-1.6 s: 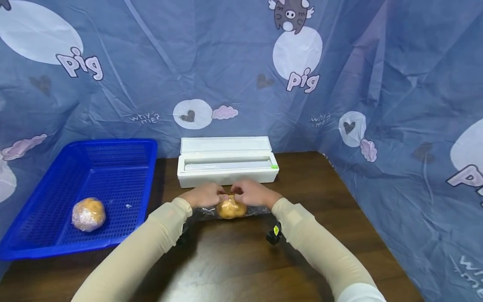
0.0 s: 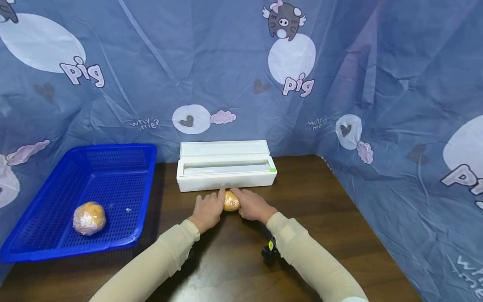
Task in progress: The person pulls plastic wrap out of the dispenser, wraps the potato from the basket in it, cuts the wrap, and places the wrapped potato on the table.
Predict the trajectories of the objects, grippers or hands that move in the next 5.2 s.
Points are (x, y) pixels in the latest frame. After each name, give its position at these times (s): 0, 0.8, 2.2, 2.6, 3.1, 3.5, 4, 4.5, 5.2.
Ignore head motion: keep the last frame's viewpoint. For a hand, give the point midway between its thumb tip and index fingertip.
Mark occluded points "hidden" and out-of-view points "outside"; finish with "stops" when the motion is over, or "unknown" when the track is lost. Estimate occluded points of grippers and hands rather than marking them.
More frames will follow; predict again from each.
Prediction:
plastic-wrapped potato: (231, 201) (230, 224) (235, 222) (234, 224) stops
left hand: (220, 198) (213, 232) (226, 233) (235, 216) (230, 207) (231, 210) (238, 223) (230, 210) (229, 219)
right hand: (233, 198) (247, 220) (235, 201) (232, 203) (225, 207) (222, 210) (227, 217) (230, 222) (229, 223)

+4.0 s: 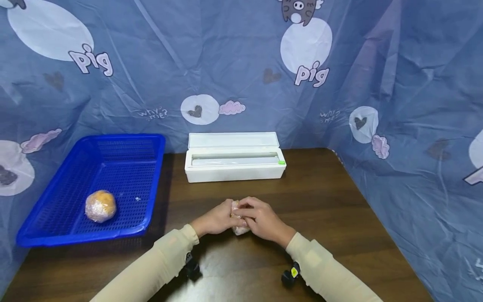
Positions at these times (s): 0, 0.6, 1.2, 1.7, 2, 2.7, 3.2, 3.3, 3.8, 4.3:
plastic-wrapped potato: (240, 218) (244, 221) (241, 221) (240, 215) (244, 214) (281, 177) (298, 155) (295, 157) (290, 162) (289, 162)
left hand: (245, 217) (238, 203) (237, 212) (214, 215) (138, 184) (123, 189) (119, 197) (117, 198) (113, 203) (114, 194)
right hand: (235, 210) (238, 215) (236, 216) (237, 217) (239, 215) (275, 178) (294, 153) (293, 154) (287, 159) (285, 156)

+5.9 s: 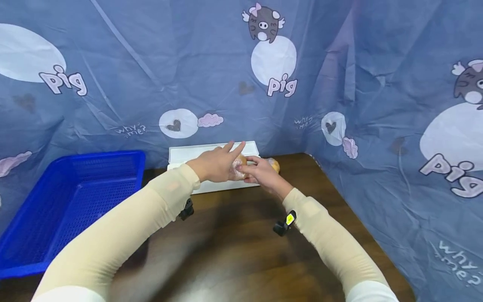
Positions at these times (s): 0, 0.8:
plastic-wrapped potato: (239, 167) (291, 168)
left hand: (239, 161) (174, 179)
right hand: (238, 161) (287, 166)

